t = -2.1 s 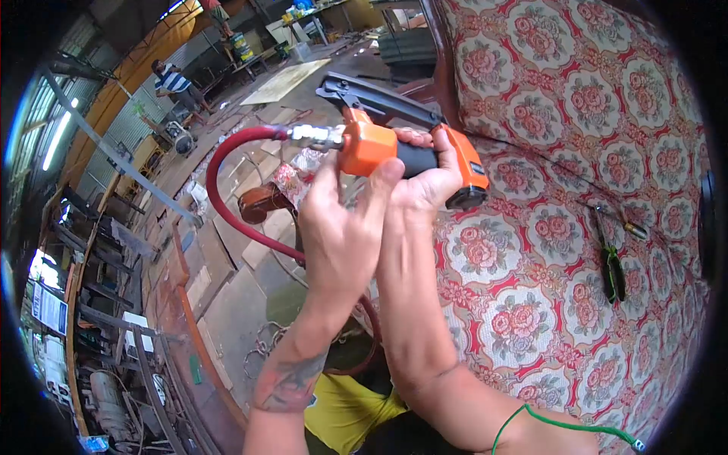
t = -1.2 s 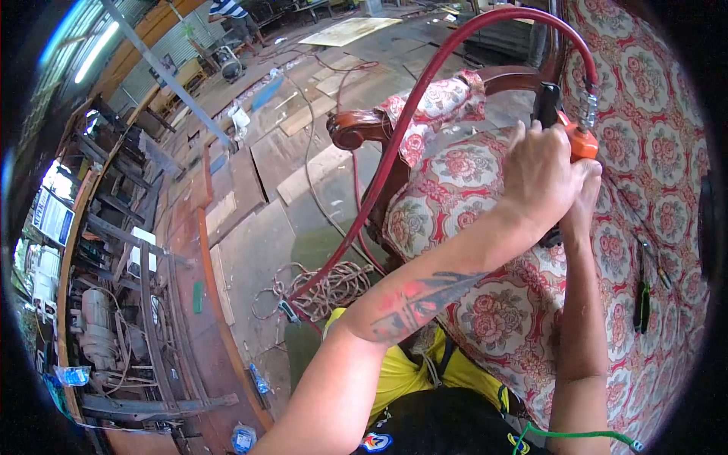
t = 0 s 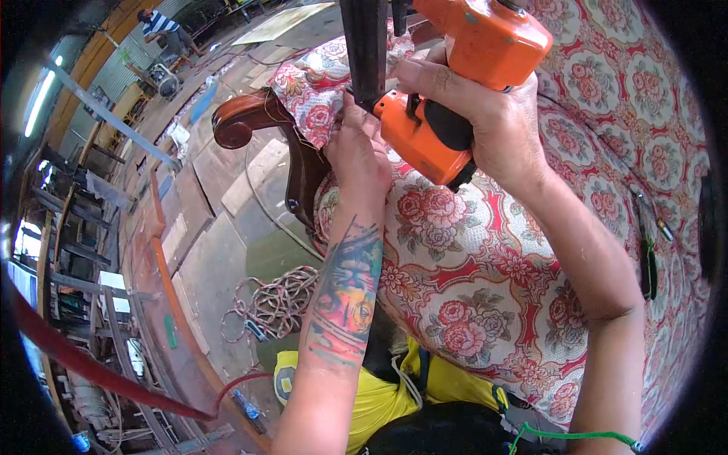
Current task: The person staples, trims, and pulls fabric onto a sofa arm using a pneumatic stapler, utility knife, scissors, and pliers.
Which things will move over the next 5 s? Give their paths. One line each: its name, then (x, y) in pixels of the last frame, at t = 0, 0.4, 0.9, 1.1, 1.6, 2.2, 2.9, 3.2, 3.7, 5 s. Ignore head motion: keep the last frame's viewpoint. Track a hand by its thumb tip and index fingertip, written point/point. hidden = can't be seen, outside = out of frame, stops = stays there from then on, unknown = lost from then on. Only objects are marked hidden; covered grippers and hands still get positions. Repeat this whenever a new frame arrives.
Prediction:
orange pneumatic stapler: (444, 97) (425, 92) (421, 77) (424, 75) (417, 71) (495, 75) (537, 98) (534, 102) hidden (527, 99)
floral fabric piece: (322, 85) (301, 93) (277, 90) (282, 84) (286, 82) (362, 65) (377, 70) (368, 72) (383, 66) (383, 64)
left hand: (348, 90)/(357, 85) (342, 94)/(355, 94) (343, 97)/(373, 82) (353, 97)/(392, 87) (351, 98)/(394, 85) (365, 87)/(364, 86) (359, 87)/(347, 87) (345, 87)/(330, 89) (364, 79)/(362, 86) (369, 71)/(366, 76)
right hand: (409, 77)/(415, 74) (404, 65)/(407, 64) (403, 40)/(408, 47) (399, 43)/(407, 44) (393, 42)/(392, 54) (467, 45)/(469, 36) (528, 35)/(528, 37) (520, 41)/(520, 43) unknown

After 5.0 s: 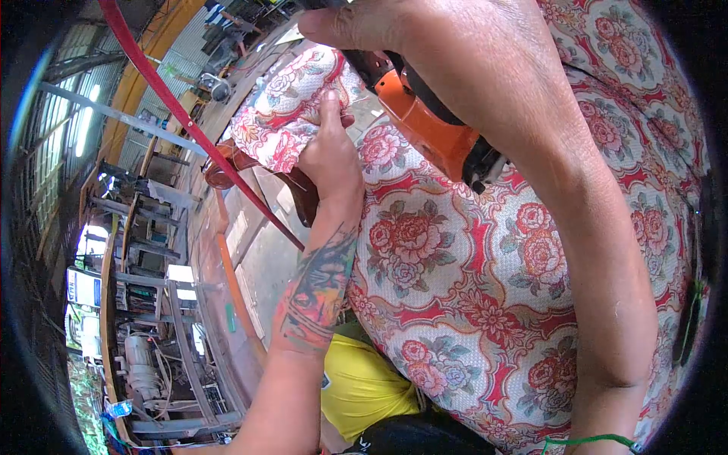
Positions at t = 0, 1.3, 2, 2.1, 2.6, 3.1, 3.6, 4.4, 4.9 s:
orange pneumatic stapler: (423, 116) (434, 125) (442, 111) (445, 108) (442, 97) (431, 56) (444, 12) (403, 46) (388, 53)
floral fabric piece: (291, 105) (291, 108) (293, 103) (293, 103) (296, 103) (298, 97) (295, 95) (308, 102) (312, 106)
left hand: (324, 93)/(332, 93) (327, 101)/(326, 100) (344, 84)/(351, 84) (347, 83)/(353, 86) (348, 65)/(352, 67) (350, 61)/(363, 76) (339, 72)/(369, 90) (347, 73)/(383, 106) (348, 76)/(384, 107)
right hand: (342, 16)/(356, 30) (370, 26)/(372, 44) (359, 14)/(372, 32) (359, 4)/(372, 22) (368, 3)/(391, 22) (371, 3)/(386, 9) (392, 31)/(412, 22) (369, 48)/(381, 33) (361, 61)/(365, 35)

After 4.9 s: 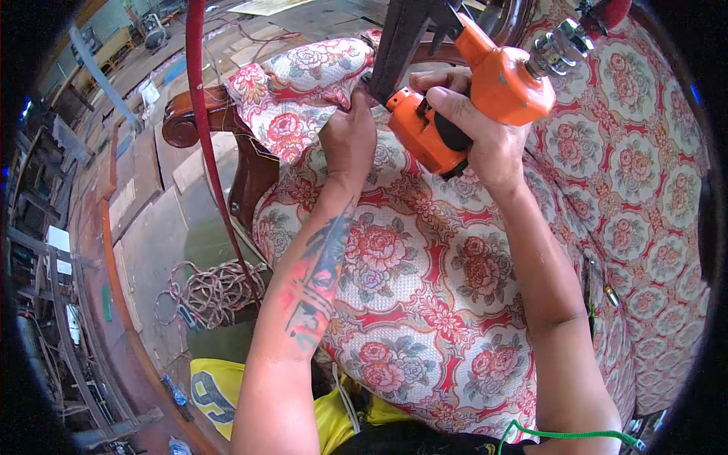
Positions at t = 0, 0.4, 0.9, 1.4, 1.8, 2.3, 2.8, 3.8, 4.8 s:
orange pneumatic stapler: (453, 100) (444, 92) (440, 82) (496, 88) (527, 116) (539, 115) (547, 117) (552, 135) (521, 80)
floral fabric piece: (301, 91) (301, 95) (301, 92) (296, 88) (315, 84) (322, 77) (322, 81) (339, 79) (329, 90)
left hand: (360, 81)/(364, 121) (361, 86)/(365, 126) (365, 86)/(372, 122) (361, 85)/(366, 111) (380, 89)/(368, 89) (383, 65)/(373, 74) (381, 55)/(373, 68) (390, 40)/(386, 38) (373, 51)/(352, 47)
right hand: (430, 93)/(438, 73) (423, 88)/(433, 73) (414, 81)/(425, 67) (476, 72)/(482, 49) (546, 100)/(552, 82) (560, 110)/(566, 98) (563, 112)/(567, 103) (556, 89)/(557, 91) (507, 75)/(515, 46)

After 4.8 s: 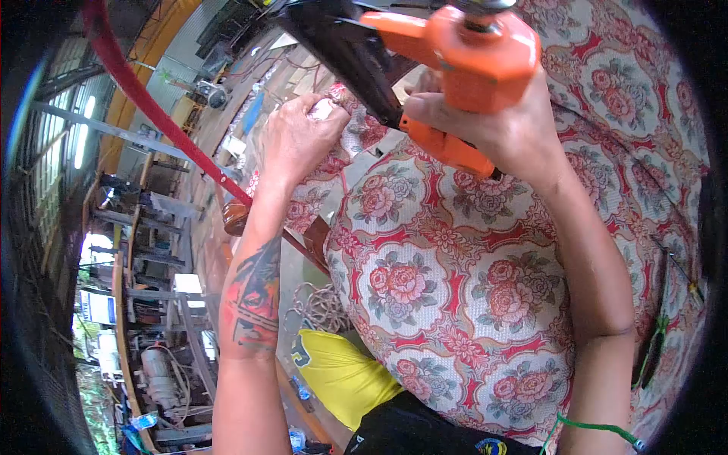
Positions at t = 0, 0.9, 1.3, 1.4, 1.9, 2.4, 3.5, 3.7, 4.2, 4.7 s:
orange pneumatic stapler: (444, 91) (376, 193) (352, 283) (336, 277) (350, 313) (369, 360) (363, 158) (365, 158) (372, 151) (380, 141)
floral fabric piece: (324, 159) (316, 155) (316, 155) (316, 155) (316, 155) (316, 155) (319, 146) stops
left hand: (337, 110)/(327, 107) (235, 403)/(262, 387) (304, 262)/(321, 281) (300, 255)/(314, 275) (293, 277)/(325, 280) (331, 66)/(347, 46) (381, 96)/(418, 71) (383, 95)/(419, 70) stops
right hand: (414, 104)/(414, 48) (381, 240)/(389, 227) (367, 330)/(367, 322) (353, 319)/(347, 313) (401, 328)/(374, 294) (375, 334)/(358, 377) (346, 145)/(337, 161) (349, 143)/(341, 154) (372, 138)/(357, 146) (374, 125)/(358, 140)

